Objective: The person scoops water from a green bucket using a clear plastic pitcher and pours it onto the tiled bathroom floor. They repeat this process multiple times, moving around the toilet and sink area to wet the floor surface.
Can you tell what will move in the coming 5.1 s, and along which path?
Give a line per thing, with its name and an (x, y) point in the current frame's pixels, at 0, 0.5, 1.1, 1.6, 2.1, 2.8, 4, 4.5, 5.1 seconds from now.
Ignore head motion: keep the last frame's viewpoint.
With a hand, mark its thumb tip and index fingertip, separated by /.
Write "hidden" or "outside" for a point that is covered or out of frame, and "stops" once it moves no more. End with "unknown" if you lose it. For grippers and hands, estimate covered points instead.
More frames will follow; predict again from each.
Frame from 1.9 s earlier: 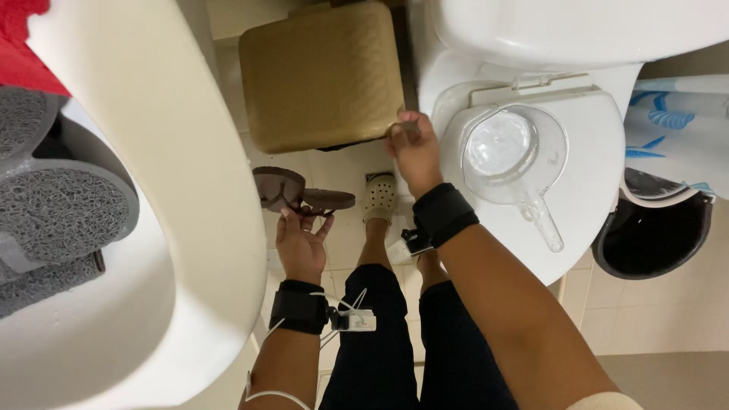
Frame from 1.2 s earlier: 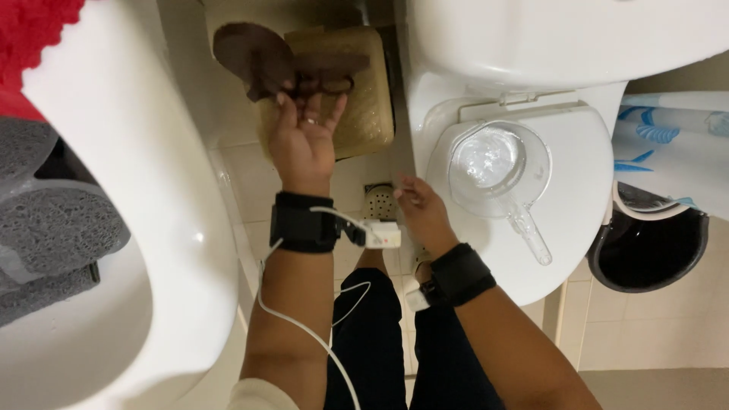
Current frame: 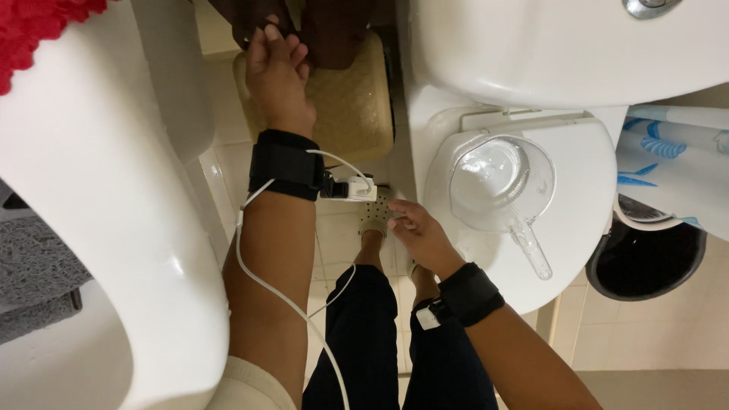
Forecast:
clear plastic pitcher: (501, 184) (501, 184) (501, 184) (501, 184) (501, 184) (499, 179) (255, 248) (385, 355) outside
pair of brown flip-flops: (294, 23) (294, 21) (291, 27) (292, 31) (304, 39) (324, 80) stops
left hand: (271, 30)/(277, 21) (325, 47)/(316, 43) (331, 56)/(307, 18) (332, 56)/(311, 18) (335, 70)/(325, 36) (376, 228)/(375, 220) (279, 350)/(282, 340) (303, 388)/(305, 373) outside/(491, 407)
right hand: (392, 224)/(392, 206) (397, 217)/(396, 202) (401, 211)/(399, 197) (400, 216)/(399, 201) (415, 230)/(410, 214) (523, 252)/(515, 253) (250, 331)/(246, 318) outside/(389, 399) outside

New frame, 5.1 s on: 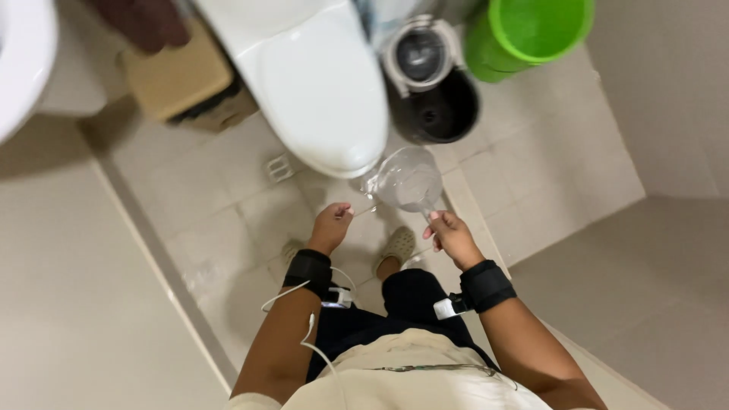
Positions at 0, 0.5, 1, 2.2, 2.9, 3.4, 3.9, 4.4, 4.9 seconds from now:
clear plastic pitcher: (409, 180) (536, 168) (595, 139) (568, 25) (545, 42) (605, 10) (547, 61) (460, 160) (452, 198)
left hand: (352, 211)/(349, 206) (448, 172)/(441, 167) (453, 106)/(444, 105) (529, 83)/(519, 88) (513, 86)/(505, 89) (546, 69)/(528, 74) (465, 160)/(450, 163) (432, 222)/(418, 225) (446, 236)/(439, 235)
right hand: (435, 214)/(428, 220) (564, 217)/(546, 219) (619, 158)/(604, 172) (577, 56)/(578, 45) (582, 54)/(574, 65) (669, 13)/(663, 29) (623, 29)/(631, 46) (515, 140)/(520, 152) (488, 180)/(493, 187)

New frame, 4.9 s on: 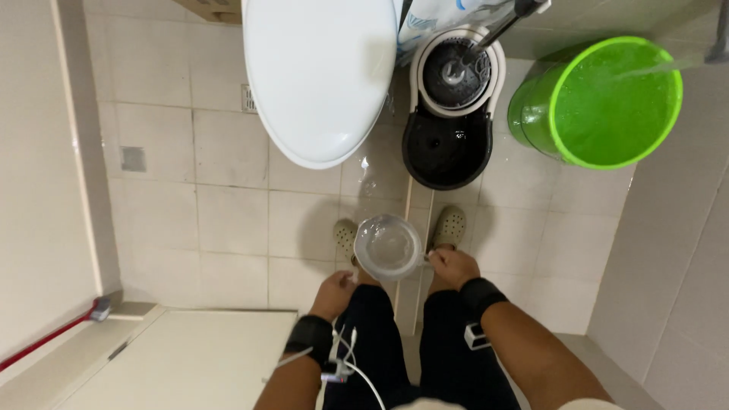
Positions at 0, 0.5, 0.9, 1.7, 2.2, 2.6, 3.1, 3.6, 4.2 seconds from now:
clear plastic pitcher: (388, 247) (386, 225) (383, 184) (525, 211) (650, 141) (615, 126) (634, 142) (474, 227) (396, 219)
left hand: (354, 283)/(351, 275) (364, 251)/(361, 248) (362, 244)/(360, 240) (411, 238)/(405, 234) (458, 228)/(450, 223) (463, 227)/(455, 224) (425, 240)/(421, 234) (381, 249)/(376, 244) (328, 269)/(327, 264)
right hand: (431, 255)/(434, 262) (412, 238)/(417, 253) (399, 191)/(399, 196) (511, 249)/(514, 245) (612, 174)/(620, 173) (601, 155)/(605, 156) (631, 186)/(616, 196) (507, 253)/(502, 267) (420, 237)/(429, 257)

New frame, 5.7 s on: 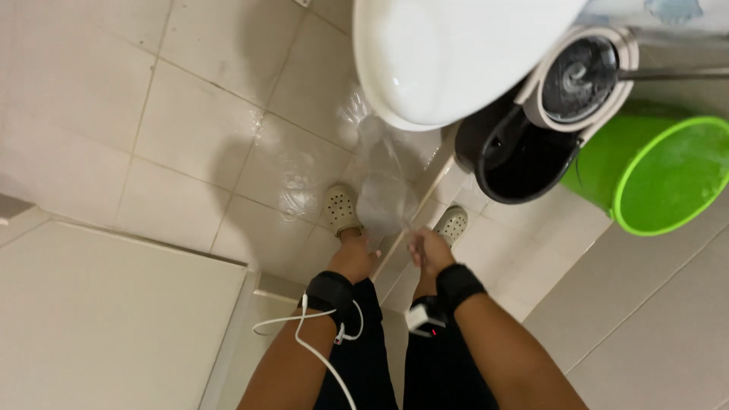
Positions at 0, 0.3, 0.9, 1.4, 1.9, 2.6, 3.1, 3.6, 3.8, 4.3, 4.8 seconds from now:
clear plastic pitcher: (386, 203) (438, 152) (479, 230) (664, 224) (672, 207) (674, 245) (485, 257) (355, 278) (290, 297) (117, 195) outside
left hand: (378, 253)/(370, 238) (401, 237)/(392, 227) (447, 249)/(435, 236) (513, 261)/(502, 248) (521, 258)/(509, 249) (469, 264)/(459, 252) (402, 256)/(392, 243) (237, 308)/(231, 291) (191, 335)/(185, 316) (96, 322)/(97, 305) outside
right hand: (417, 229)/(413, 242) (471, 166)/(473, 169) (498, 245)/(496, 258) (646, 277)/(641, 277) (634, 236)/(639, 237) (681, 290)/(666, 310) (537, 282)/(540, 298) (447, 306)/(467, 306) (410, 342)/(448, 347) (285, 232)/(377, 253) unknown

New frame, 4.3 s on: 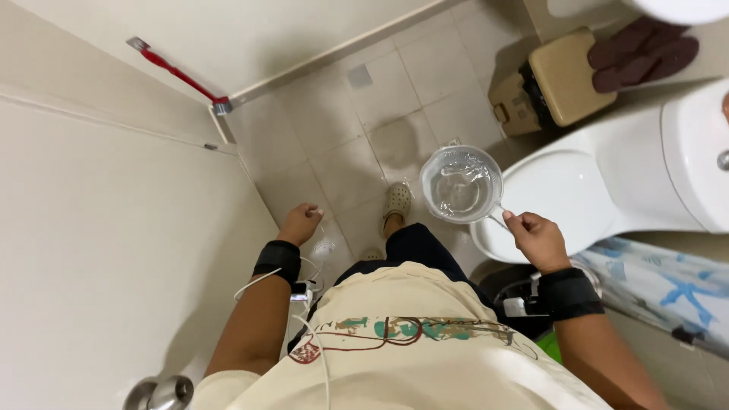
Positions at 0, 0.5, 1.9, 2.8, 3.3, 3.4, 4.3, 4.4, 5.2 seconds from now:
clear plastic pitcher: (461, 184) (390, 85) outside outside outside outside outside outside outside
left hand: (322, 213)/(315, 208) (310, 130)/(301, 122) (312, 8)/outside (340, 28)/outside (326, 24)/outside (323, 22)/outside outside outside outside
right hand: (506, 215)/(512, 237) (441, 105)/(458, 110) outside (380, 19)/(386, 38) (359, 9)/(369, 23) (357, 8)/(368, 17) outside/(447, 3) (445, 2)/(446, 16) outside

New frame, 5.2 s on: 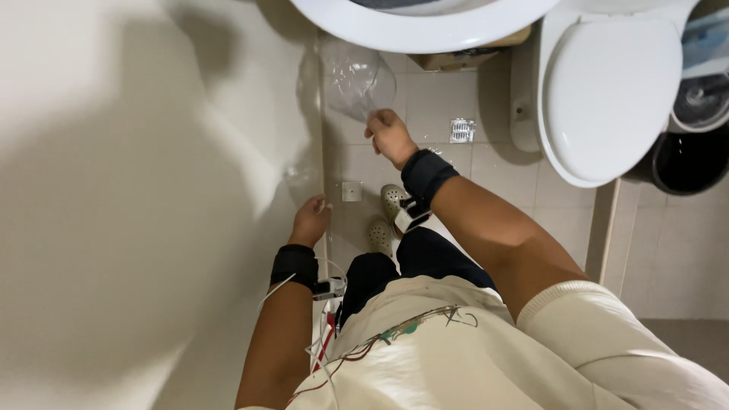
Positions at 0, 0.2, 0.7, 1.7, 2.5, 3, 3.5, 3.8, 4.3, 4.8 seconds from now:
clear plastic pitcher: (360, 82) (391, 131) (357, 124) (568, 269) outside outside outside outside outside outside
left hand: (331, 206)/(324, 195) (338, 211)/(333, 200) (331, 225)/(325, 213) (344, 223)/(340, 209) (538, 250)/(527, 231) (628, 250)/(616, 233) (709, 199)/(694, 187) outside outside outside
right hand: (371, 118)/(368, 116) (384, 154)/(386, 156) (362, 187)/(365, 172) (606, 325)/(588, 316) outside outside outside outside outside outside

